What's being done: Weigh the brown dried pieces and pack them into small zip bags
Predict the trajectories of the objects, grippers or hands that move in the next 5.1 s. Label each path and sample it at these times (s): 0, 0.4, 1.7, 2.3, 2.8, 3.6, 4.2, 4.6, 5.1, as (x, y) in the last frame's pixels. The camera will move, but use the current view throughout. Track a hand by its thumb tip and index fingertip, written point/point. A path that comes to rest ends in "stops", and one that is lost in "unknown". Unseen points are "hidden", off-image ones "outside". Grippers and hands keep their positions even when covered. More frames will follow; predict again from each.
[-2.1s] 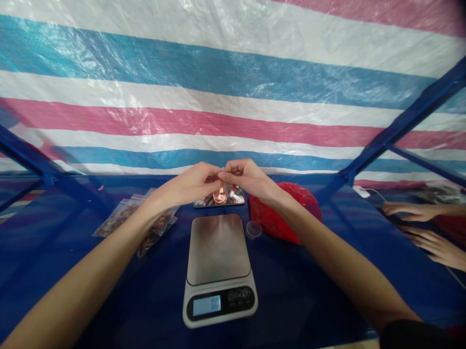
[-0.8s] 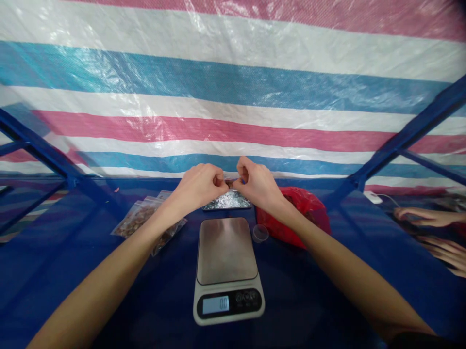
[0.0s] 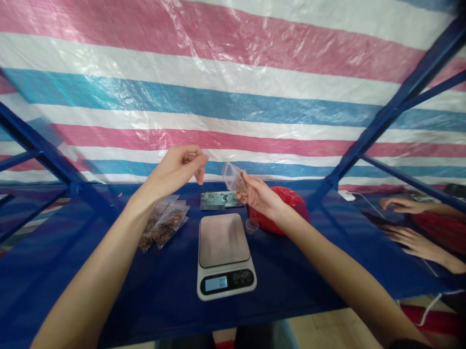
small clear zip bag: (234, 179) (286, 200) (267, 253) (270, 257) stops
small clear zip bag: hidden hidden hidden (169, 217) (216, 172) (223, 175) (223, 177) (222, 176) (225, 175)
left hand: (209, 159)/(203, 173) (163, 196)/(161, 203) (169, 193)/(169, 198) (172, 218)/(178, 206) (213, 164)/(212, 163) (233, 162)/(222, 177) (231, 184)/(228, 188) (223, 173)/(221, 185) (219, 172)/(213, 180)
right hand: (242, 172)/(239, 178) (287, 189)/(290, 192) (277, 285)/(269, 263) (283, 255)/(272, 240) (229, 163)/(229, 169) (224, 167)/(229, 172) (217, 172)/(228, 180) (217, 168)/(225, 177) (229, 170)/(236, 171)

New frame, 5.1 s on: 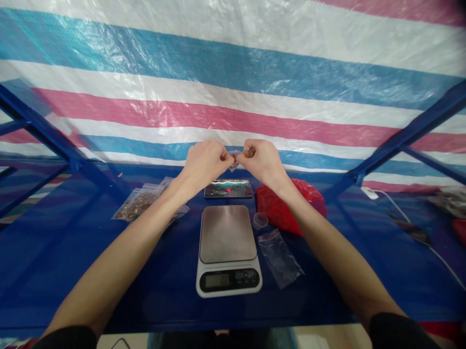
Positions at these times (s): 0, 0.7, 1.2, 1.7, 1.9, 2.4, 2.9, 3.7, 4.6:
small clear zip bag: (234, 162) (259, 160) (309, 196) (304, 191) (301, 187) (301, 189) (288, 241) (280, 264) (282, 266)
small clear zip bag: hidden hidden hidden hidden hidden hidden hidden (169, 207) (221, 151)
left hand: (227, 157)/(219, 167) (241, 149)/(232, 178) (180, 175)/(174, 192) (167, 176)/(163, 192) (167, 176)/(162, 192) (165, 175)/(162, 190) (166, 176)/(163, 190) (164, 224)/(173, 206) (223, 139)/(222, 132)
right hand: (239, 157)/(248, 158) (266, 151)/(263, 160) (316, 182)/(318, 191) (303, 172)/(307, 184) (293, 184)/(297, 189) (301, 179)/(301, 184) (315, 264)/(290, 243) (296, 274)/(281, 247) (236, 157)/(242, 161)

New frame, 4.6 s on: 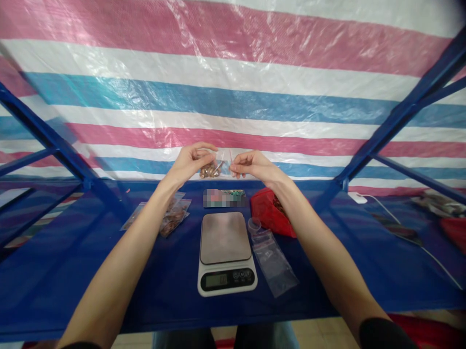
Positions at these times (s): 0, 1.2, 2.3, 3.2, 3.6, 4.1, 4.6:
small clear zip bag: (216, 165) (224, 175) (226, 173) (226, 170) (229, 164) (305, 193) (295, 196)
left hand: (217, 156)/(216, 150) (229, 169)/(229, 177) (224, 175)/(223, 181) (220, 166)/(208, 175) (221, 164)/(213, 178) (190, 178)/(180, 198) (166, 187)/(161, 203)
right hand: (228, 169)/(233, 172) (220, 168)/(229, 173) (227, 172)/(230, 176) (226, 164)/(235, 164) (236, 165)/(234, 170) (310, 180)/(311, 188) (295, 183)/(298, 191)

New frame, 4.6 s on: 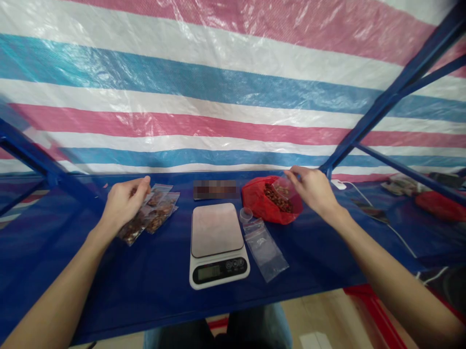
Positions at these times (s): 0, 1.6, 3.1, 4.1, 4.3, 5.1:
small clear zip bag: (285, 185) (285, 185) (263, 254) stops
small clear zip bag: hidden hidden (157, 202) (216, 153) (223, 157) (212, 172)
left hand: (150, 180)/(146, 197) (148, 183)/(146, 195) (163, 196)/(167, 196) (202, 135)/(205, 130) (226, 142)/(217, 164) (214, 175)/(217, 183)
right hand: (286, 172)/(289, 180) (291, 178)/(292, 184) (268, 169)/(255, 168) (219, 151)/(228, 158) (217, 151)/(222, 159) (206, 166)/(218, 174)

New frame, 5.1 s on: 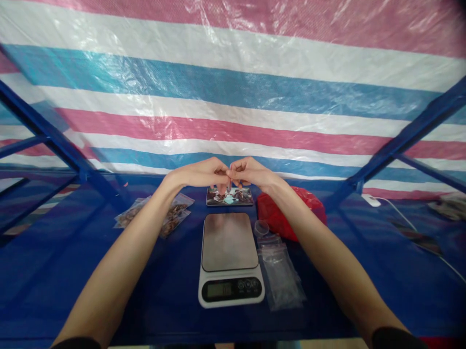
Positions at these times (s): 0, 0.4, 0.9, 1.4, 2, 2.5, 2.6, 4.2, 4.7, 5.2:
small clear zip bag: (229, 180) (232, 175) (234, 173) (231, 174) (235, 170) (233, 155) (243, 155) (302, 200) (313, 194) (274, 268)
left hand: (230, 183)/(233, 192) (235, 173)/(229, 184) (241, 177)/(239, 183) (233, 173)/(225, 182) (231, 167)/(222, 179) (224, 151)/(217, 173) (233, 146)/(220, 177) unknown
right hand: (223, 174)/(234, 182) (227, 172)/(231, 178) (232, 171)/(235, 175) (233, 169)/(239, 176) (237, 164)/(248, 171) (236, 144)/(230, 155) (249, 145)/(243, 155) (304, 190)/(306, 196) (328, 197)/(317, 191) (281, 310)/(269, 267)

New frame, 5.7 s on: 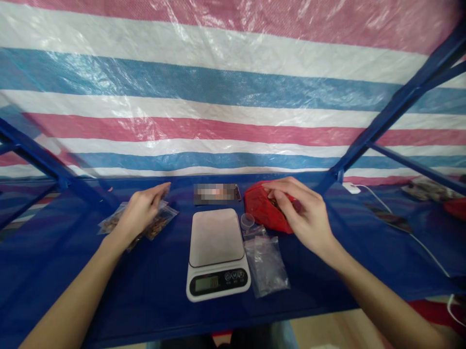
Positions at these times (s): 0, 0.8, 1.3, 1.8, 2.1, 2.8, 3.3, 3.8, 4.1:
small clear zip bag: (154, 206) (199, 160) (213, 163) (213, 170) (214, 170) (213, 167) (201, 158) (217, 163) (289, 169)
left hand: (166, 193)/(172, 186) (210, 143)/(198, 136) (209, 151)/(203, 167) (225, 169)/(221, 178) (219, 173)/(223, 179) (213, 172)/(212, 180) (202, 158)/(200, 168) (214, 161)/(199, 186) (192, 180)/(170, 202)
right hand: (275, 195)/(260, 189) (207, 165)/(208, 169) (212, 159)/(220, 165) (207, 166)/(219, 171) (208, 164)/(217, 171) (216, 169)/(220, 175) (215, 144)/(211, 155) (221, 148)/(218, 160) (282, 159)/(286, 171)

